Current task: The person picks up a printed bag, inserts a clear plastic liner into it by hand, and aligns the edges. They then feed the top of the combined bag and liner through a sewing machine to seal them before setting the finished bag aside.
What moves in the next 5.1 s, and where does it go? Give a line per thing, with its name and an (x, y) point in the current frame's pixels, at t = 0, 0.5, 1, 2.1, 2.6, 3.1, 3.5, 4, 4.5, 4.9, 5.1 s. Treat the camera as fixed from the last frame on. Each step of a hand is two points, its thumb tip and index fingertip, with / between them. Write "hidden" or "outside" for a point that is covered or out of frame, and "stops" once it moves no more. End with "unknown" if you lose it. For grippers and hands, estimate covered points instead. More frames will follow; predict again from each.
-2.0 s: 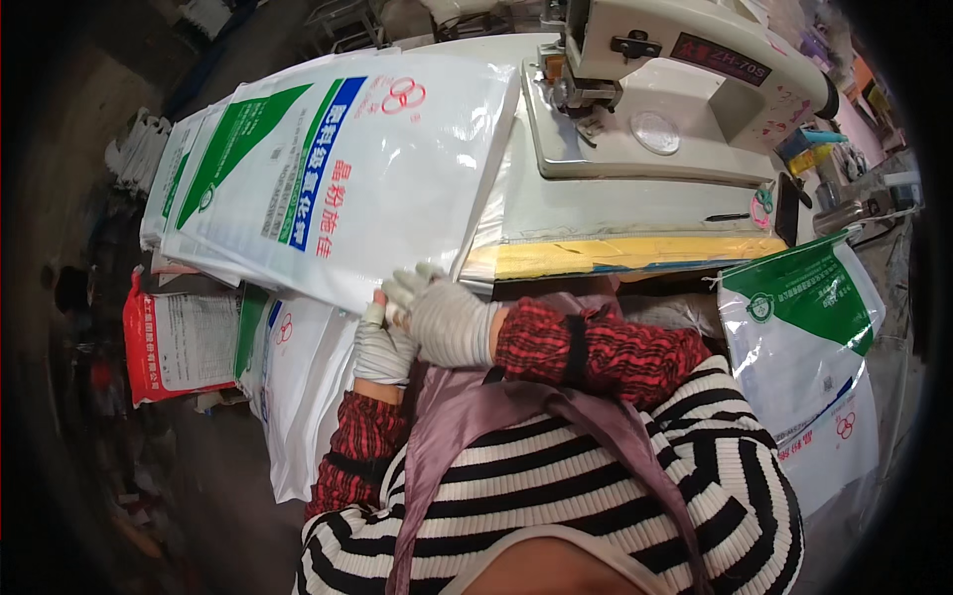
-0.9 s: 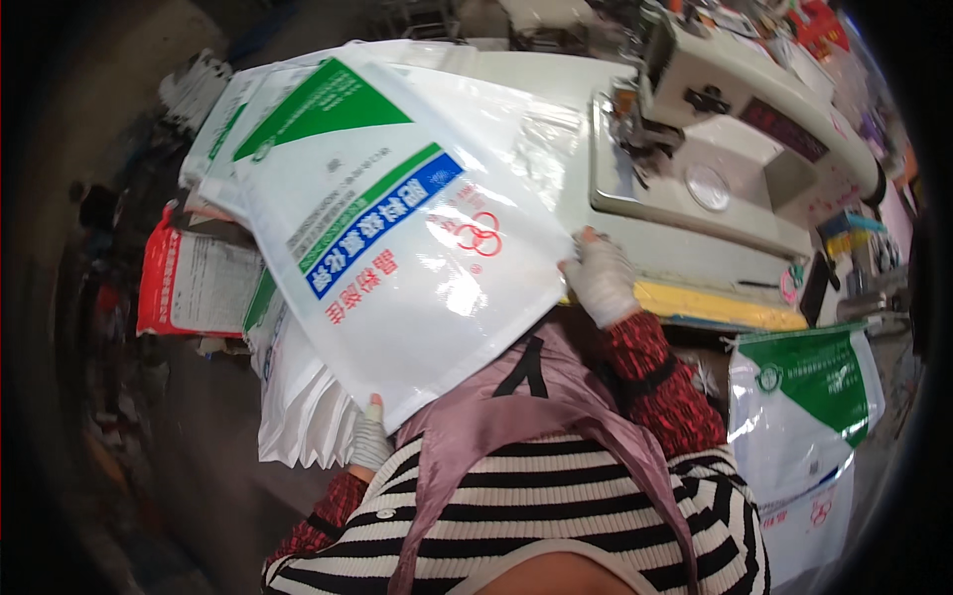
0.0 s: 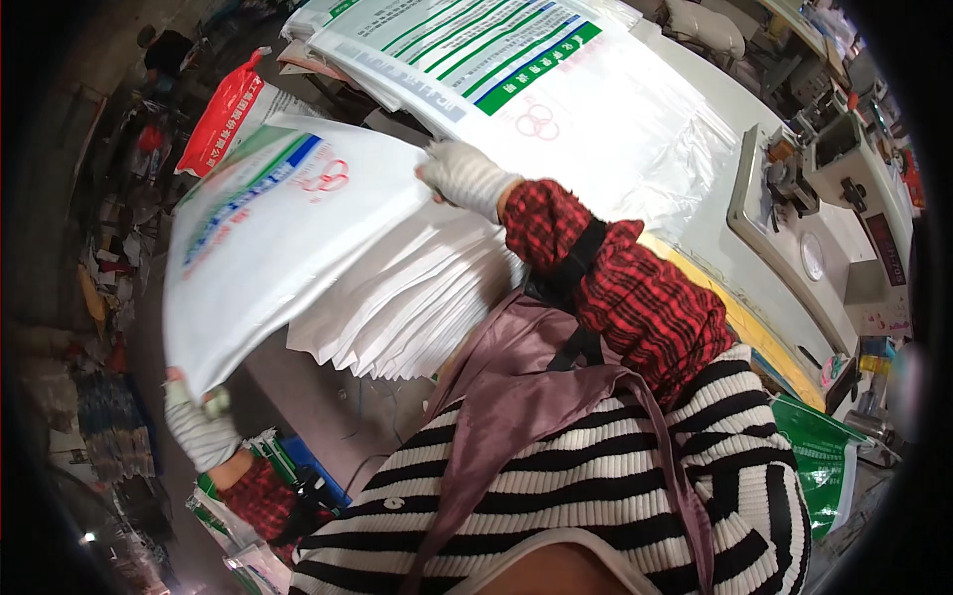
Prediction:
white printed bag with clear liner: (276, 216) (384, 231) (388, 219) (486, 182) stops
white printed bag with clear liner: (514, 74) (514, 74) (514, 74) (547, 83) (550, 78) (547, 77) (537, 67) (542, 99) (541, 117) stops
left hand: (170, 371)/(181, 369) (365, 352)/(356, 364) (366, 331)/(335, 346) (653, 176)/(645, 176) (626, 107)/(617, 110) (671, 170)/(662, 173) (592, 99)/(588, 103) (596, 184)/(581, 176) (537, 158)/(521, 163) (497, 194)/(494, 187) (472, 252)/(480, 240)
right hand: (418, 174)/(429, 182) (520, 231)/(525, 231) (537, 253)/(536, 247) (680, 184)/(671, 185) (679, 176)/(672, 185) (671, 183)/(665, 196) (676, 213)/(678, 218) (649, 193)/(650, 182) (746, 182)/(761, 177) (693, 162)/(692, 159) (723, 120)/(734, 114)

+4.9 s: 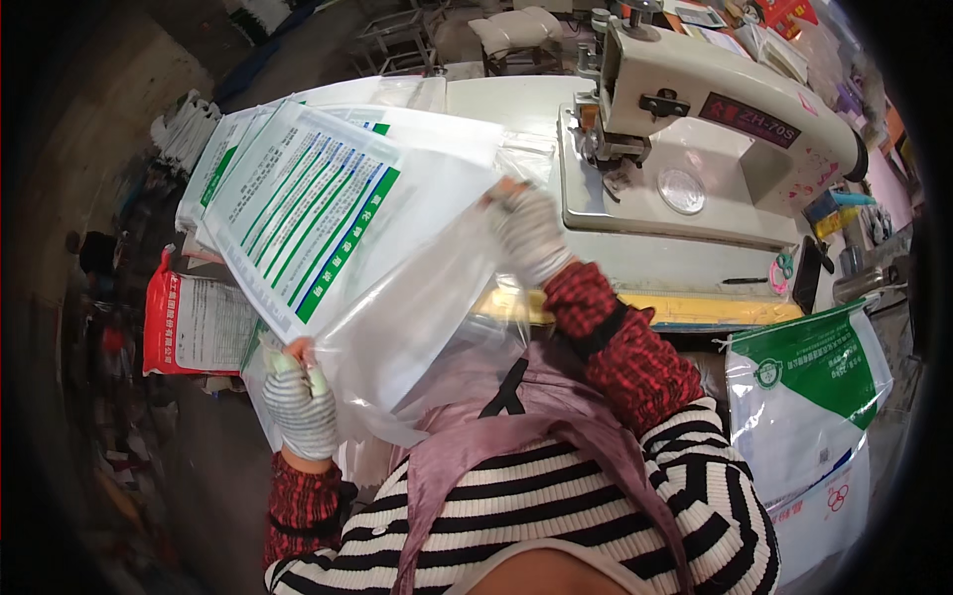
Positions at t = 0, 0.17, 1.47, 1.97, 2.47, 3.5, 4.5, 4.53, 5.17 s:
white printed bag with clear liner: (357, 250) (351, 250) (332, 272) (412, 235) (444, 223) (446, 201) (443, 180) (442, 181) (444, 156)
left hand: (308, 348)/(308, 342) (323, 388)/(323, 378) (186, 409)/(206, 381) (296, 73)/(324, 63) (586, 171)/(571, 158) (542, 352)/(552, 336) (574, 350)/(569, 345) (576, 363)/(568, 359) (586, 333)/(575, 321)
right hand: (483, 209)/(484, 205) (483, 154)/(496, 137) (494, 290)/(487, 291) (514, 339)/(502, 316) (627, 418)/(633, 367) (579, 242)/(586, 199) (574, 235)/(596, 204) (573, 246)/(599, 209) (577, 256)/(581, 230)

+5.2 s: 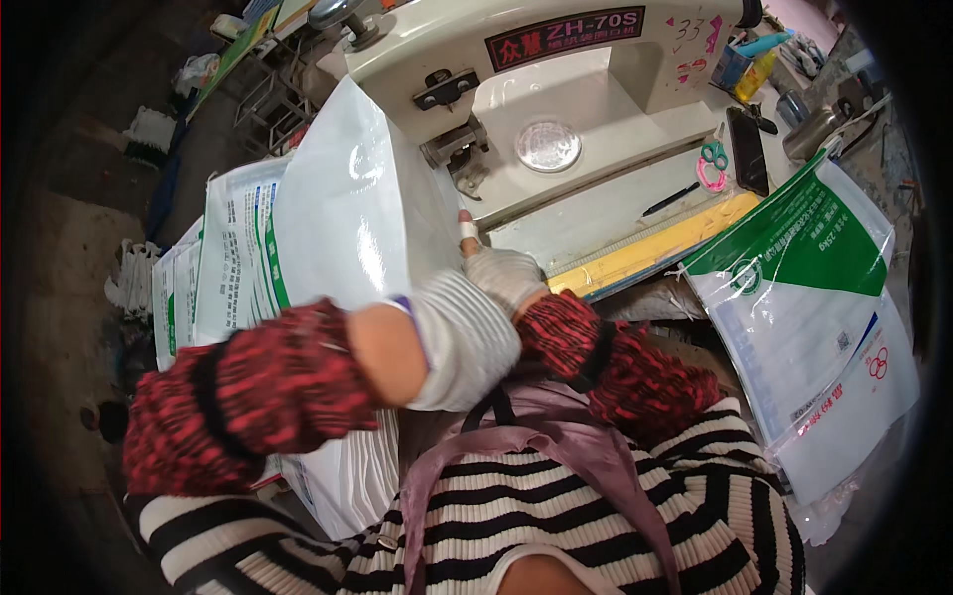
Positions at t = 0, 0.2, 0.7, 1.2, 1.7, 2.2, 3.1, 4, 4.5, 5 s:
white printed bag with clear liner: (328, 223) (333, 230) (333, 216) (336, 250) (338, 264) (346, 262) (344, 263) (291, 229) (252, 258) (229, 294)
left hand: (490, 359)/(478, 349) (489, 360)/(485, 344) (473, 320)/(463, 310) (429, 217)/(431, 207) (460, 276)/(445, 266) (480, 283)/(478, 272) (268, 165)/(273, 136) (275, 327)/(269, 311) (263, 323)/(253, 310) (209, 365)/(200, 356)
right hand: (475, 267)/(475, 234) (468, 236)/(470, 213) (479, 265)/(475, 220) (474, 304)/(465, 286) (485, 336)/(475, 317) (500, 292)/(488, 278) (482, 301)/(486, 292) (414, 265)/(422, 243) (370, 282)/(378, 269) (355, 323)/(352, 305)

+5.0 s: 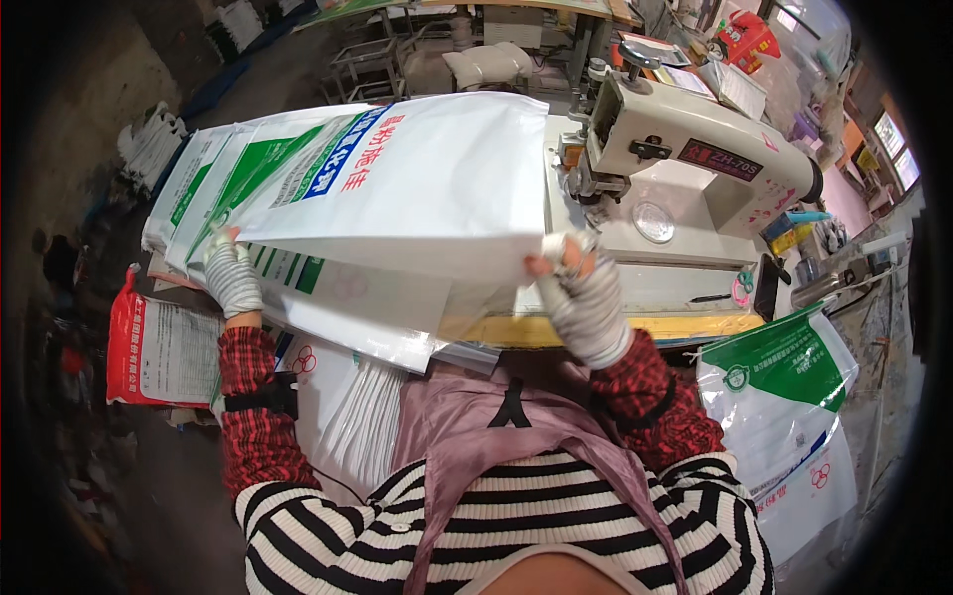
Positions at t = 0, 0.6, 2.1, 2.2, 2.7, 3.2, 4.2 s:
white printed bag with clear liner: (357, 178) (384, 248) (484, 308) (451, 318) (379, 331) (267, 387) (284, 395)
left hand: (238, 245)/(234, 230) (322, 316)/(324, 311) unknown
right hand: (533, 262)/(541, 246) (456, 400)/(442, 394) (562, 342)/(552, 337) (558, 347)/(548, 342) (538, 342)/(550, 313) (434, 381)/(439, 373) (418, 362)/(418, 375)

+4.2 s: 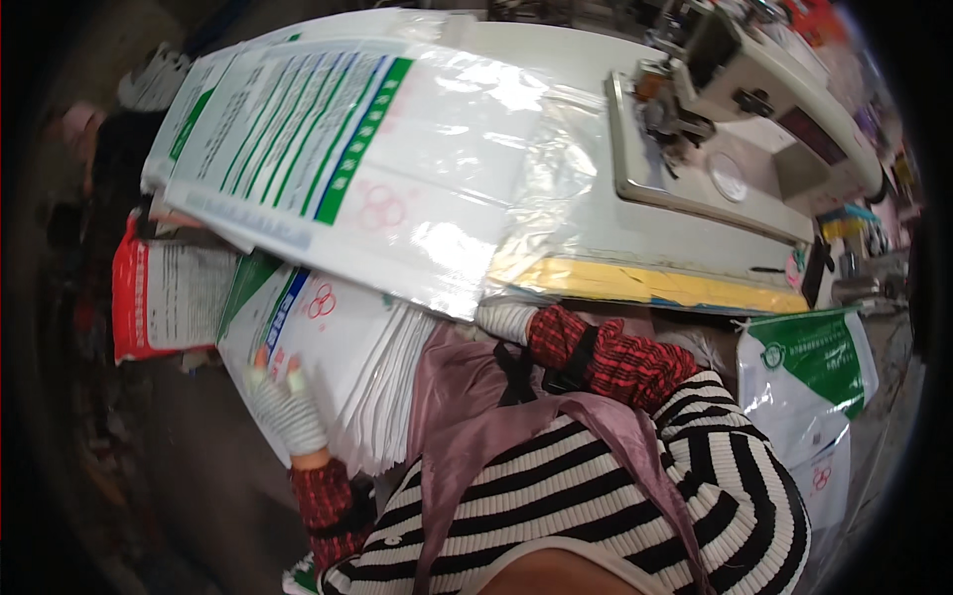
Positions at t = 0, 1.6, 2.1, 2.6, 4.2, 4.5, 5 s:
white printed bag with clear liner: (357, 156) (404, 195) (411, 193) (421, 208) (320, 281) (338, 279) (510, 169)
left hand: (304, 360)/(274, 345) (481, 244)/(464, 242) (369, 293)/(363, 293) (348, 356)/(352, 336) (217, 424)/(220, 386) (193, 399)/(205, 371) outside
right hand: (463, 300)/(461, 314) (534, 240)/(533, 229) (651, 162)/(677, 144) (585, 162)/(579, 156) (562, 260)/(562, 267) (578, 272)/(565, 274) (583, 324)/(595, 322)

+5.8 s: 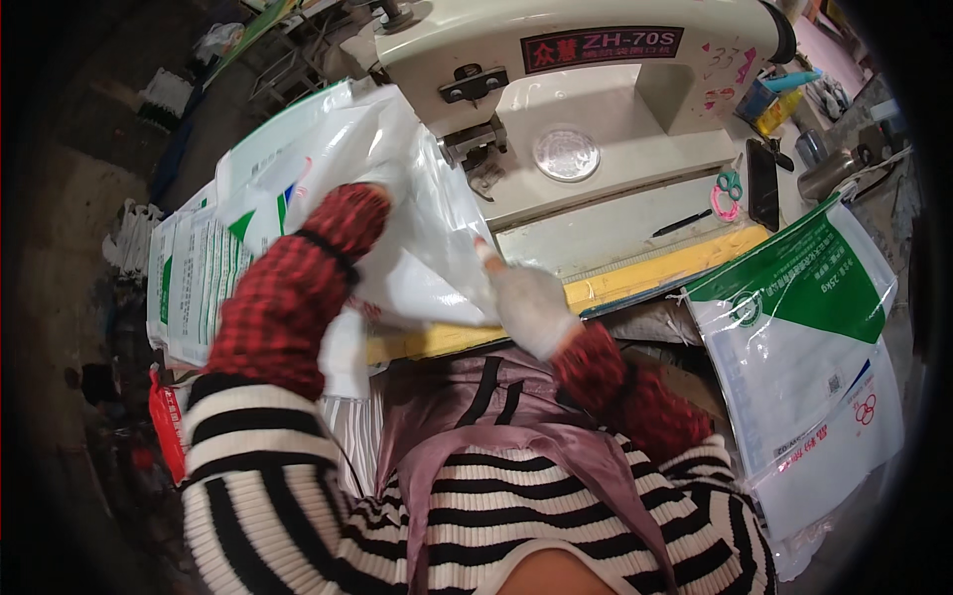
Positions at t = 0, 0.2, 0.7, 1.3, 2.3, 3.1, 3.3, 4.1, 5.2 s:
white printed bag with clear liner: (350, 178) (359, 216) (340, 238) (360, 217) (357, 209) (335, 180) (313, 158) (300, 271) (342, 271)
left hand: (414, 159)/(404, 149) (378, 293)/(378, 287) (459, 398)/(462, 368) (534, 312)/(522, 304) (476, 381)/(471, 368) (387, 321)/(382, 302) (353, 274)/(355, 265) (393, 306)/(389, 274) (409, 308)/(421, 304)
right hand: (504, 286)/(489, 242) (495, 243)/(487, 207) (493, 264)/(486, 210) (489, 265)/(492, 216) (485, 286)/(492, 231) (440, 243)/(453, 228) (399, 233)/(410, 220) (401, 360)/(402, 350) (433, 354)/(427, 350)

